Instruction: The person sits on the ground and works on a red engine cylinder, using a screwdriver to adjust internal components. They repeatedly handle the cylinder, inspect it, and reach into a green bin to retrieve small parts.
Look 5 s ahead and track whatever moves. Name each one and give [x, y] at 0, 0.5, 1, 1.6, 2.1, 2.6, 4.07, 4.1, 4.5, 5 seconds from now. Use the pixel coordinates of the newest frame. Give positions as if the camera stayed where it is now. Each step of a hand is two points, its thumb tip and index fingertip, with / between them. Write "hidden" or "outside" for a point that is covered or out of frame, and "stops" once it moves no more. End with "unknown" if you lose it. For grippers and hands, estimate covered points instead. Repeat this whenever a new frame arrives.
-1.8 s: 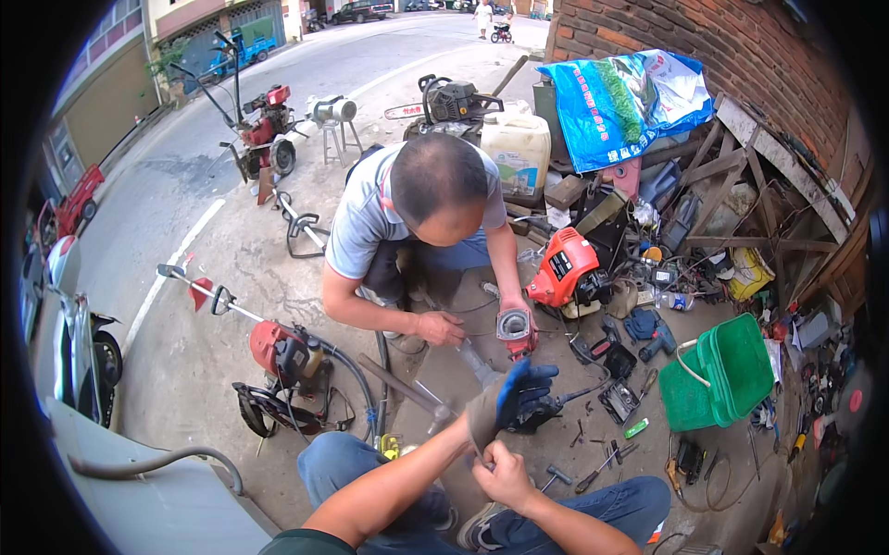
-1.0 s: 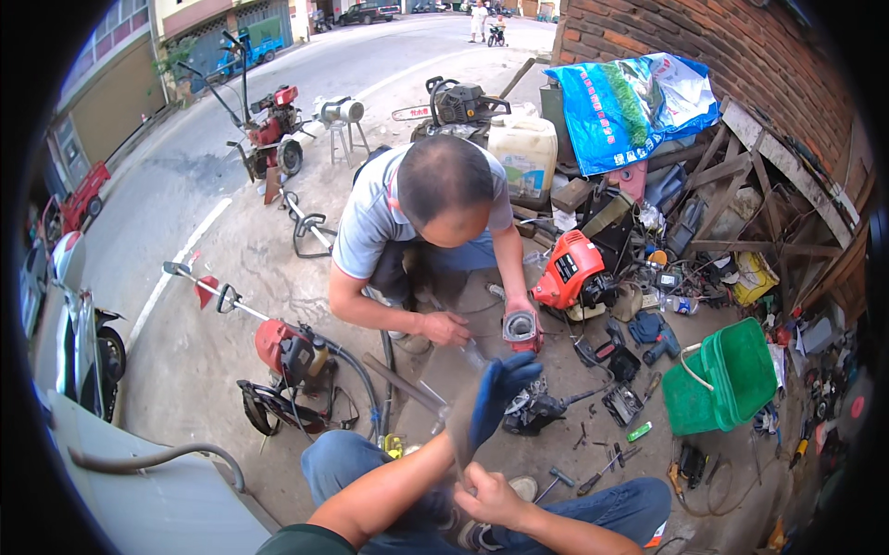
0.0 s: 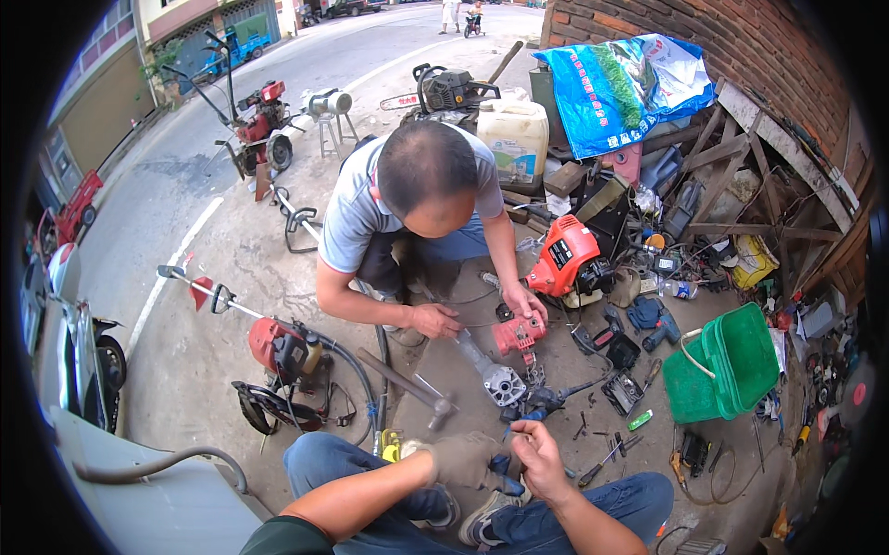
left hand: [510, 491]/[505, 466] [508, 479]/[490, 455] [505, 466]/[491, 452] [498, 450]/[487, 441] [524, 464]/[514, 458] [522, 432]/[520, 419] [550, 437]/[545, 434] [551, 433]/[546, 430] [563, 429]/[556, 413] [457, 447]/[451, 426]
right hand: [514, 438]/[517, 427] [518, 439]/[509, 426] [513, 440]/[511, 429] [516, 442]/[509, 441] [543, 397]/[536, 395] [546, 366]/[523, 360] [598, 352]/[577, 338] [597, 353]/[578, 337] [589, 317]/[571, 301] [625, 364]/[628, 348]

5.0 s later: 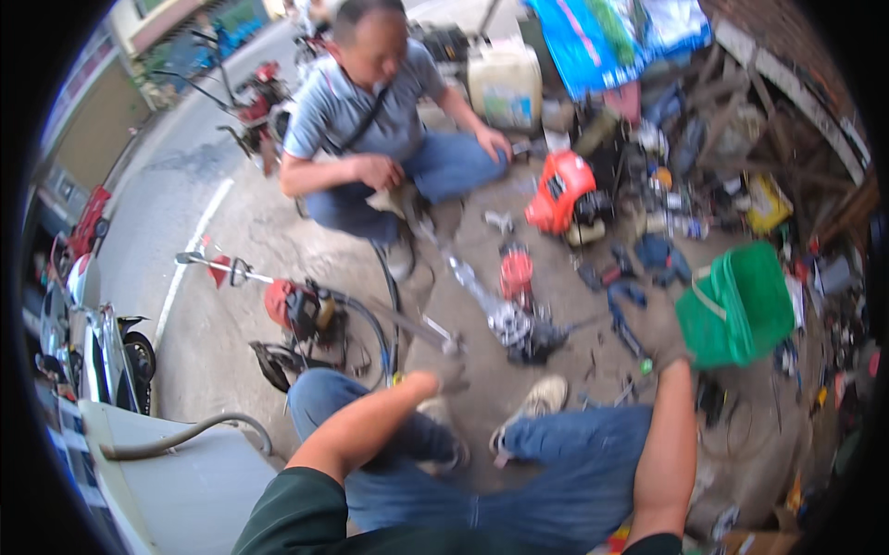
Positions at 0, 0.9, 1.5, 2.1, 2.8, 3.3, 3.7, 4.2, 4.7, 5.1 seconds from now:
red motor housing (engine cylinder): [515, 272] [515, 272] [516, 281] [501, 301] [497, 371] [499, 374] [513, 373] [502, 361] [495, 349] [488, 326]
left hand: [463, 387]/[458, 366] [457, 300]/[447, 276] [540, 270]/[519, 279] [482, 314]/[500, 304] [488, 380]/[491, 345] [489, 384]/[491, 346] [493, 383]/[496, 344] [492, 375]/[494, 338] [490, 338]/[497, 338] [484, 332]/[490, 318]
right hand: [618, 290]/[623, 274] [610, 311]/[616, 308] [641, 349]/[642, 334] [610, 366]/[611, 346] [530, 377]/[529, 362] [534, 375]/[533, 362] [532, 376]/[539, 359] [532, 367]/[540, 364] [539, 345]/[534, 344] [617, 407]/[632, 417]

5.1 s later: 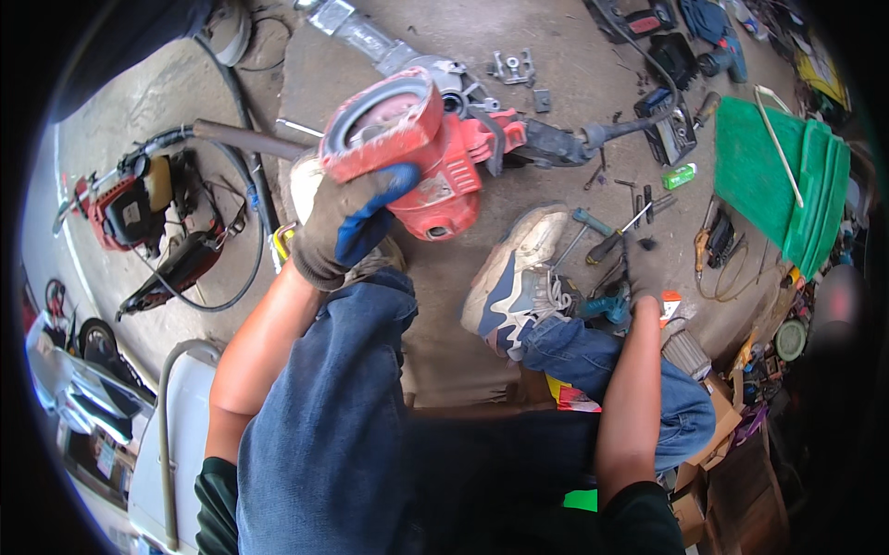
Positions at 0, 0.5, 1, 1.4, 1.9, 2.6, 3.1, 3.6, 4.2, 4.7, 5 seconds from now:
red motor housing (engine cylinder): [410, 155] [459, 194] [475, 164] [499, 142] [465, 156] [398, 142] [381, 157] [382, 163] [394, 177] [409, 203] [373, 193]
green plastic bin: [782, 178] [782, 178] [782, 178] [782, 178] [782, 178] [782, 178] [782, 178] [782, 178] [782, 178] [775, 175] [752, 183]
large screwdriver with black and yellow handle: [618, 236] [654, 234] [503, 110] [474, 194] [467, 173] [546, 273] [644, 237] [615, 251] [592, 260] stops
left hand: [401, 175]/[411, 117] [445, 259]/[434, 145] [428, 228]/[470, 107] [427, 144]/[436, 96] [443, 220]/[409, 98] [324, 109]/[390, 98] [324, 129]/[393, 116] [306, 140]/[389, 123] [409, 216]/[416, 181] [431, 237]/[435, 178] [367, 232]/[367, 171]
right hand: [624, 234]/[638, 245] [641, 239]/[636, 242] [518, 137]/[506, 113] [506, 197]/[507, 185] [478, 196]/[496, 174] [560, 303]/[566, 239] [630, 265]/[637, 237] [605, 253]/[613, 255] [631, 230]/[633, 236] [820, 227]/[834, 230] [791, 232]/[796, 235]

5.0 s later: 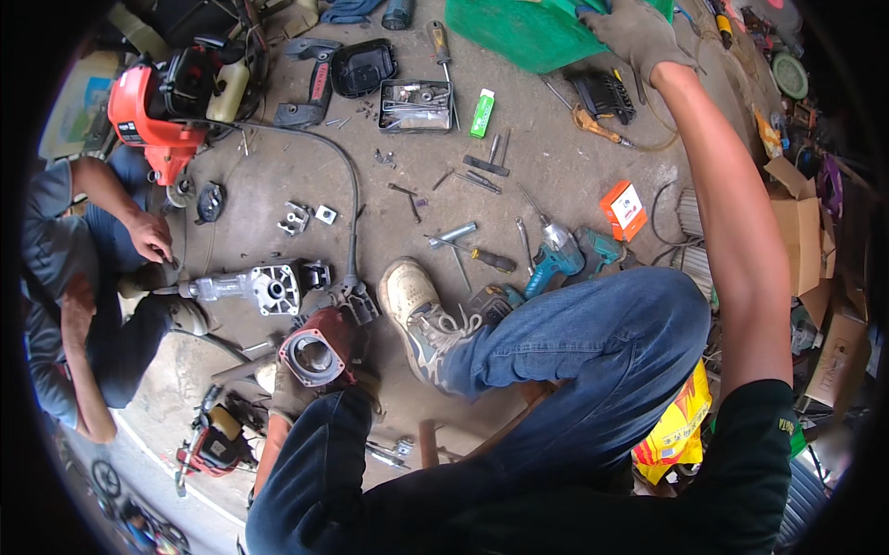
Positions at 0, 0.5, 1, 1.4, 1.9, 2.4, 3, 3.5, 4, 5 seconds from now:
red motor housing (engine cylinder): [318, 351] [320, 351] [320, 351] [320, 351] [320, 351] [320, 351] [320, 351] [320, 351] [330, 344] [274, 383]
green plastic bin: [549, 28] [525, 11] [527, 9] [511, 3] outside [571, 24] [570, 11] outside stops
small screwdriver with yellow-collared handle: hidden hidden hidden hidden [638, 95] hidden hidden [627, 195] [397, 281] hidden
left hand: [331, 376]/[303, 343] [277, 382]/[257, 323] [489, 136]/[486, 85] [483, 93]/[490, 64] [520, 30]/[520, 8] outside [526, 54]/[537, 2] [310, 402]/[274, 340] [350, 378]/[302, 318] [308, 422]/[243, 367]
right hand: [587, 15]/[604, 7] [555, 117]/[543, 91] [541, 136]/[530, 108] [688, 64]/[671, 47] [634, 101]/[636, 105] [606, 76]/[607, 64] [637, 120]/[627, 90] [652, 186]/[643, 164] [405, 269]/[399, 260] [380, 321]/[373, 303]

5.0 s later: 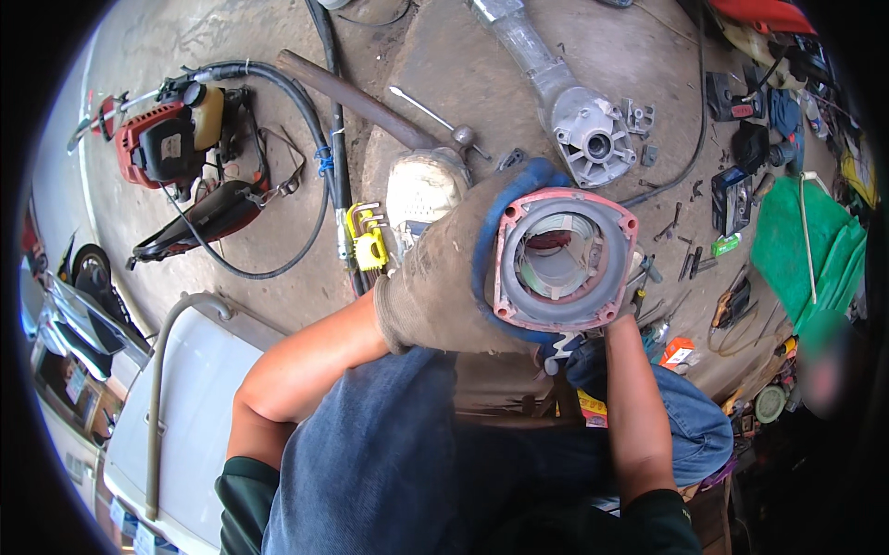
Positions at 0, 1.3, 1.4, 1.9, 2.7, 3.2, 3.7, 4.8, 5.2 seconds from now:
red motor housing (engine cylinder): [564, 259] [582, 268] [581, 268] [583, 268] [571, 263] [576, 268] hidden [559, 268] [568, 273]
left hand: [537, 341]/[536, 176] [541, 350]/[547, 193] [546, 350]/[548, 180] [541, 348]/[546, 186] [550, 342]/[547, 171] [550, 355]/[549, 174] unknown
right hand: [561, 252]/[563, 227] [579, 255]/[585, 223] [579, 255]/[586, 223] [579, 260]/[590, 223] [573, 262]/[590, 222] [573, 245]/[581, 222] [587, 246]/[584, 218] [559, 248]/[565, 207] [563, 260]/[570, 218]

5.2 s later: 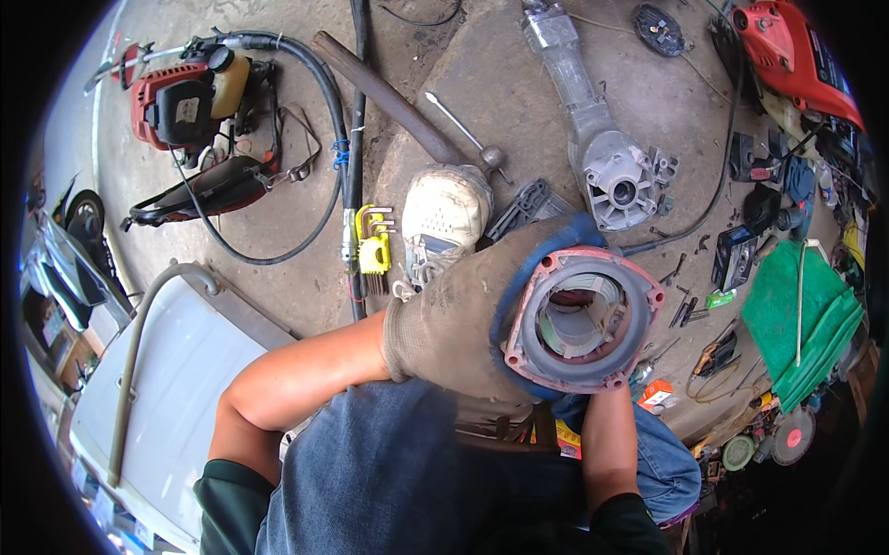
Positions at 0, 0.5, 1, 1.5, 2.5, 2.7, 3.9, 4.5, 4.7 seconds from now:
red motor housing (engine cylinder): [583, 319] [586, 328] [590, 326] [591, 326] [566, 315] [566, 316] [556, 263] [542, 246] [541, 246]
left hand: [539, 385]/[581, 238] [543, 393]/[581, 238] [545, 391]/[586, 238] [554, 396]/[589, 237] [536, 396]/[564, 216] [533, 403]/[564, 215] [538, 293]/[537, 200] [526, 245]/[528, 178] [526, 247]/[526, 178]
right hand: [567, 296]/[581, 255] [569, 304]/[583, 263] [570, 309]/[582, 265] [570, 312]/[582, 269] [548, 308]/[559, 265] [549, 307]/[561, 266] [594, 293]/[599, 275] stops

